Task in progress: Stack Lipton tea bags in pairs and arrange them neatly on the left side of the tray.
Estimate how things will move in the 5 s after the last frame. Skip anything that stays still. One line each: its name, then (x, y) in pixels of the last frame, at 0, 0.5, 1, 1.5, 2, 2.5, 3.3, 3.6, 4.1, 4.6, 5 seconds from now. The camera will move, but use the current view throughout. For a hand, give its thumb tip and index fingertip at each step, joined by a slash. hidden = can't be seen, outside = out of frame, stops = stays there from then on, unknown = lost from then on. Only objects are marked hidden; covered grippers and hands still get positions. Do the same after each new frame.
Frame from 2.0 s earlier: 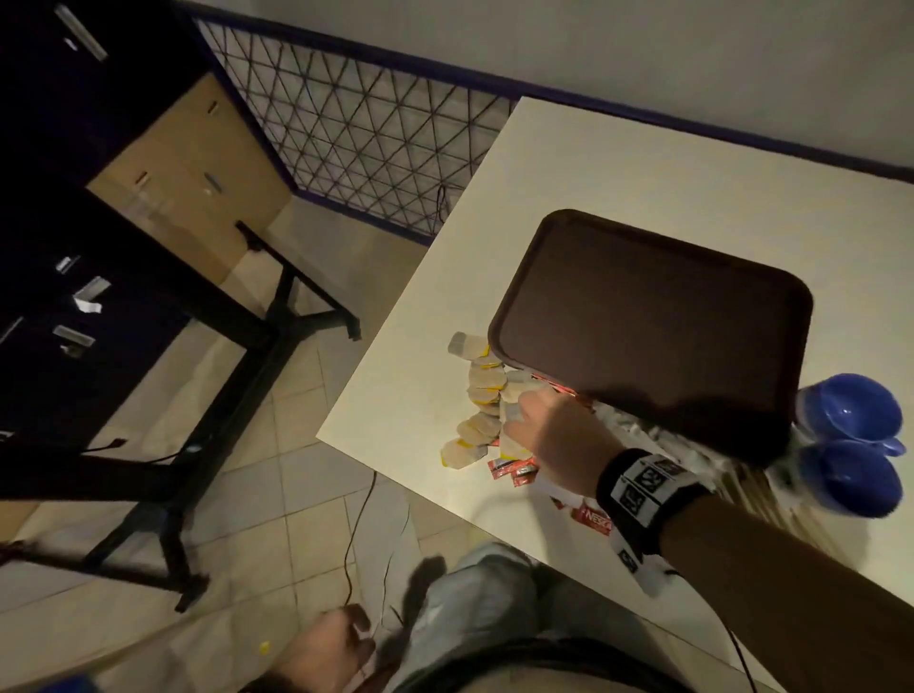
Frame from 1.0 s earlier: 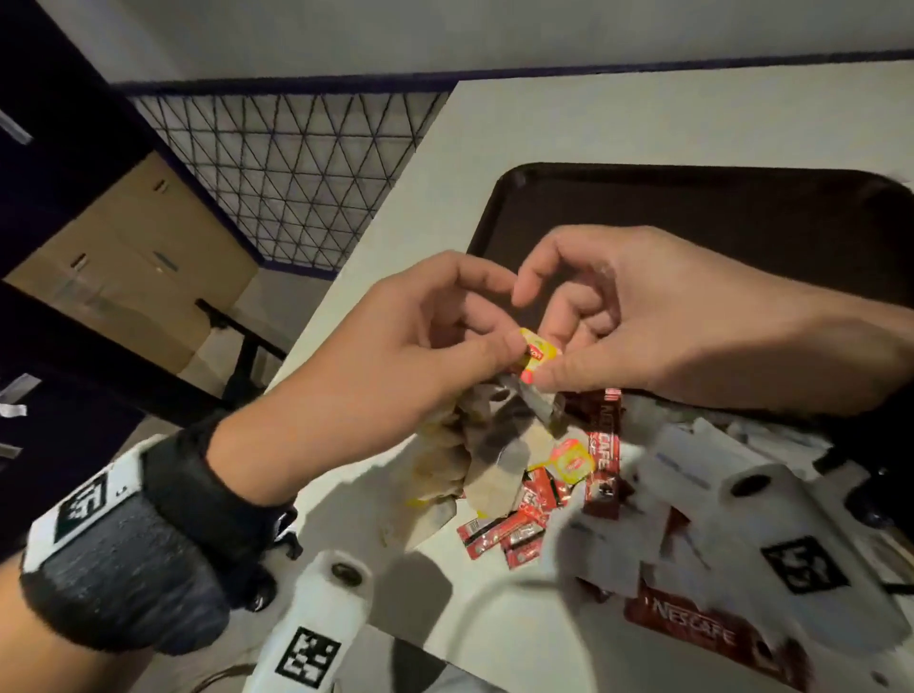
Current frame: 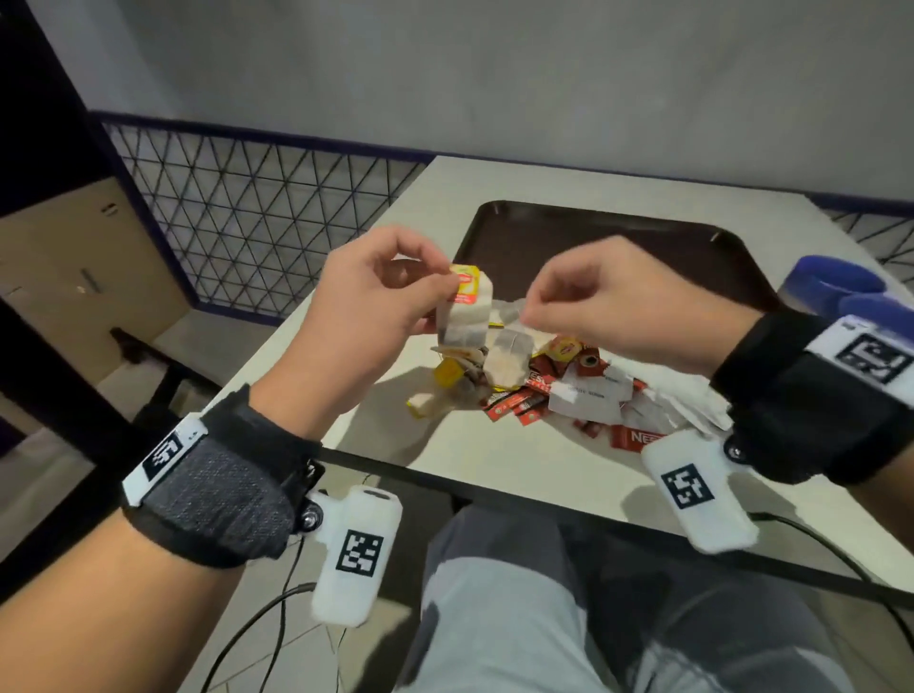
Lipton tea bag: (466, 304) (442, 267) (506, 197) (499, 195) (496, 193) (492, 190) (502, 202) (500, 201) (493, 198) (487, 195) (481, 193)
Lipton tea bag: hidden (496, 352) (503, 337) (511, 200) (499, 198) (493, 194) (502, 205) (500, 204) (493, 201) (487, 198) (481, 196)
Lipton tea bag: (425, 294) (425, 294) (425, 294) (425, 294) (425, 294) (425, 294) (425, 294) (425, 294) (425, 294) (425, 294) (453, 306)
tea bag with loose tag: (507, 357) (514, 349) (521, 341) (528, 334) stops
left hand: (453, 285)/(446, 271) (424, 242)/(429, 229) (501, 176)/(503, 163) (498, 185)/(494, 170) (489, 169)/(489, 165) (486, 184)/(478, 162) (415, 160)/(415, 153) (412, 160)/(413, 154) (412, 157)/(413, 151) (417, 199)/(420, 196) (456, 297)/(441, 292)
right hand: (518, 314)/(526, 318) (498, 385)/(499, 381) (515, 338)/(519, 341) (524, 181)/(528, 184) (504, 179)/(504, 166) (507, 190)/(508, 190) (513, 205)/(508, 200) (507, 201)/(508, 200) (493, 219)/(500, 187) (452, 258)/(438, 250) (454, 300)/(455, 299)

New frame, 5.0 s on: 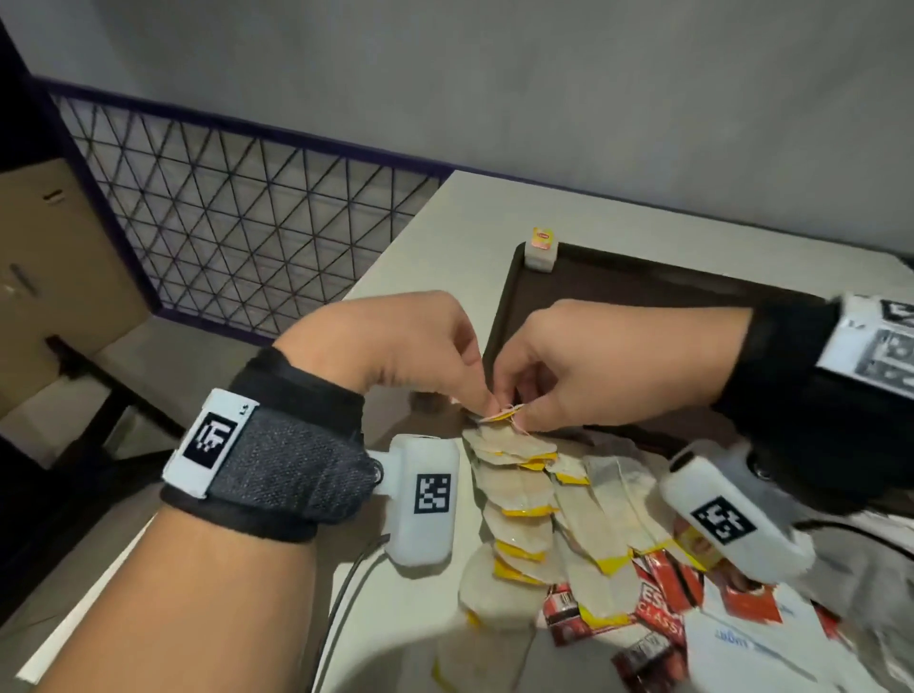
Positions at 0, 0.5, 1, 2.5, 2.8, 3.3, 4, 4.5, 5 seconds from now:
Lipton tea bag: (493, 416) (498, 401) (574, 341) (668, 286) (668, 259) (636, 261) (615, 288) (651, 278) (653, 268)
Lipton tea bag: hidden hidden (458, 401) (646, 262) (661, 240) (636, 248) (621, 276) (666, 265) (657, 259)
left hand: (504, 411)/(477, 394) (464, 397)/(468, 390) (463, 417)/(446, 397) (687, 209)/(674, 205) (672, 258)/(674, 219) (628, 246)/(624, 164) (603, 274)/(617, 216) (639, 111)/(607, 98) (649, 275)/(630, 286)
right hand: (502, 420)/(501, 414) (499, 390)/(506, 400) (586, 337)/(592, 329) (686, 269)/(686, 204) (693, 247)/(702, 187) (676, 245)/(675, 207) (654, 270)/(646, 259) (692, 264)/(681, 254) (676, 249)/(677, 231)

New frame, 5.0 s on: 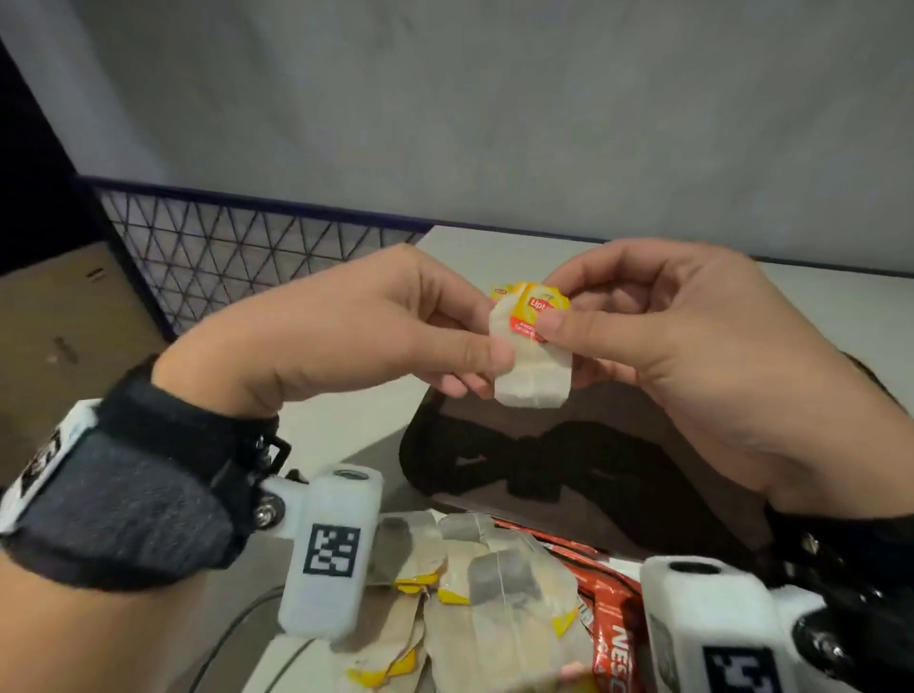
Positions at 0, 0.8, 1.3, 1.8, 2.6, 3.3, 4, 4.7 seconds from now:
Lipton tea bag: (533, 349) (501, 356) (509, 367) (486, 326) (479, 325) (480, 325) (444, 343) (444, 343)
Lipton tea bag: (523, 343) (496, 350) (503, 360) (483, 322) (478, 321) (478, 322) (442, 338) (442, 338)
Lipton tea bag: hidden (402, 547) (402, 547) (402, 547) (402, 547) (402, 547) (393, 539) (421, 357)
left hand: (509, 364)/(511, 368) (486, 336)/(514, 342) (411, 309)/(424, 290) (363, 269)/(379, 265) (364, 268)/(374, 269) (368, 271)/(379, 273) (354, 263)/(368, 263) (399, 349)/(405, 344)
right hand: (533, 335)/(540, 312) (505, 348)/(518, 292) (512, 355)/(522, 352) (497, 325)/(493, 315) (479, 340)/(491, 293) (471, 339)/(500, 319) (380, 550)/(379, 569) (379, 339)/(409, 295)

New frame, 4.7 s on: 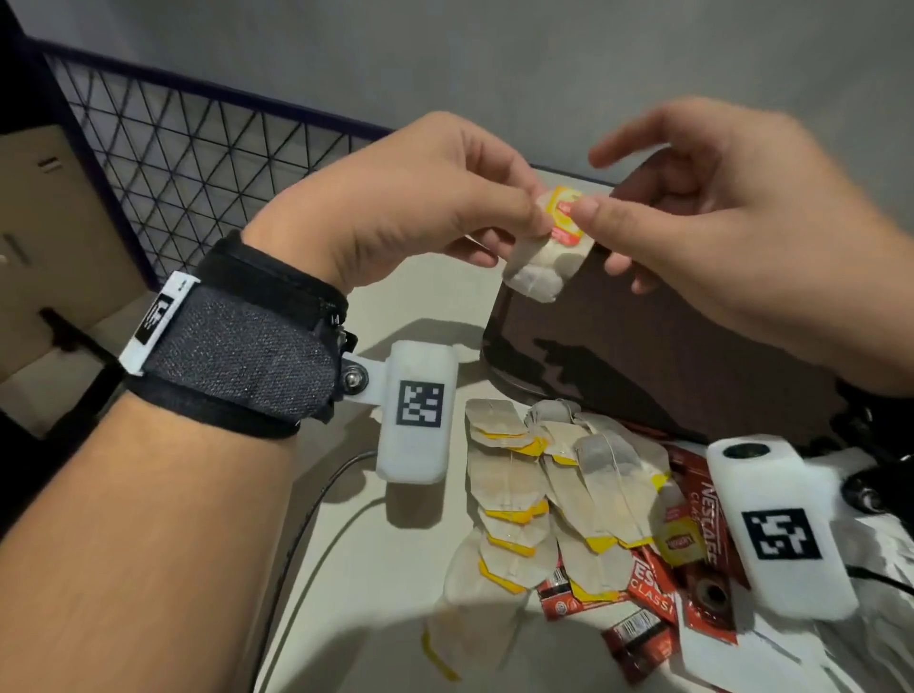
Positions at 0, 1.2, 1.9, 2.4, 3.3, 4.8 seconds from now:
Lipton tea bag: (548, 249) (539, 174) (562, 223) (572, 220) (551, 234) (533, 268)
Lipton tea bag: (497, 421) (497, 390) (588, 221) (586, 213) (555, 235) (532, 270)
left hand: (538, 236)/(539, 233) (526, 161)/(525, 154) (571, 191)/(575, 189) (573, 165)/(591, 171) (475, 69)/(493, 76) (447, 23)/(490, 81)
right hand: (567, 208)/(578, 175) (504, 372)/(486, 383) (593, 177)/(581, 119) (596, 166)/(596, 152) (549, 238)/(583, 226) (544, 284)/(544, 261)

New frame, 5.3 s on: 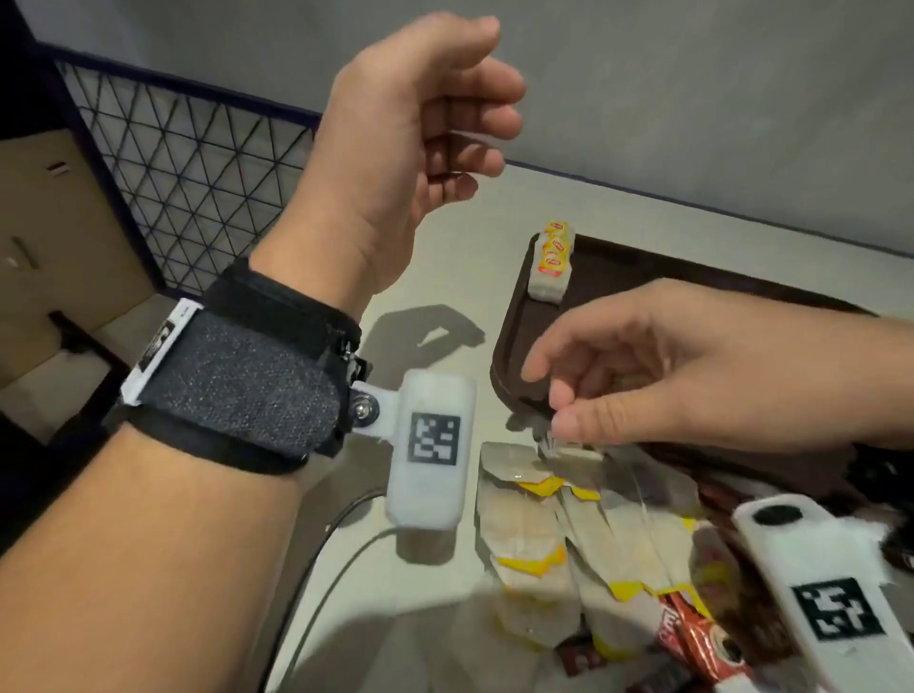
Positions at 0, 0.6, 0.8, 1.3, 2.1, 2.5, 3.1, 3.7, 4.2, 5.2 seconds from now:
Lipton tea bag: (520, 526) (520, 526) (520, 526) (520, 526) (502, 526) (626, 399) (751, 348) (842, 352) (808, 353) (786, 327)
Lipton tea bag: (517, 466) (501, 458) (503, 492) (497, 514) (501, 505) (641, 330) (820, 285) (812, 267) (756, 243) (791, 268)
left hand: (484, 49)/(518, 108) (466, 86)/(520, 109) (455, 79)/(507, 97) (445, 64)/(489, 74) (458, 62)/(513, 93) (630, 103)/(628, 171) (791, 313)/(803, 309) (783, 262)/(800, 267) (737, 225)/(741, 185) (774, 244)/(818, 219)
right hand: (545, 431)/(524, 389) (508, 455)/(509, 469) (524, 506)/(494, 490) (504, 653)/(547, 622) (510, 566)/(517, 564) (675, 343)/(678, 355) (859, 282)/(878, 301) outside (860, 281)/(864, 310) (889, 239)/(826, 257)

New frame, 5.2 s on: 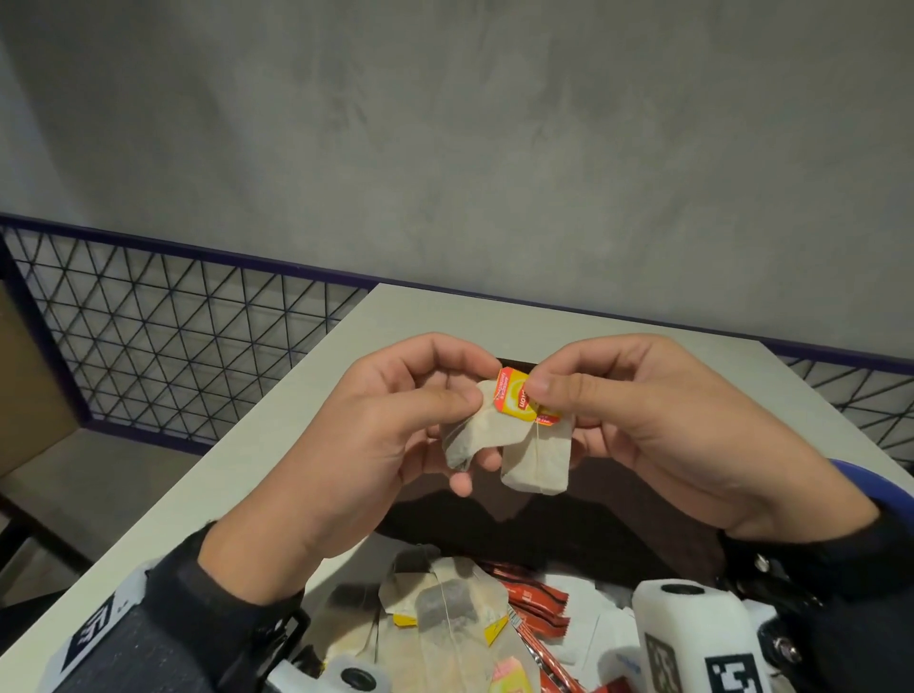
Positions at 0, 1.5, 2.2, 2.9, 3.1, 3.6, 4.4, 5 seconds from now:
Lipton tea bag: (538, 447) (518, 428) (497, 429) (497, 419) (495, 416) (505, 409) (492, 413) (491, 424)
Lipton tea bag: (486, 420) (467, 382) (489, 378) (486, 363) (486, 358) (460, 366) (488, 361) (501, 380)
left hand: (475, 403)/(501, 383) (472, 367)/(472, 363) (485, 367)/(502, 376) (480, 369)/(485, 368) (476, 365)/(484, 366) (453, 353)/(465, 361) (474, 367)/(486, 368) (376, 293)/(395, 300)
right hand: (534, 399)/(516, 407) (531, 405)/(526, 380) (503, 397)/(489, 344) (498, 371)/(518, 342) (489, 381)/(502, 395) (503, 380)/(513, 387) (491, 377)/(503, 372) (503, 398)/(516, 403)

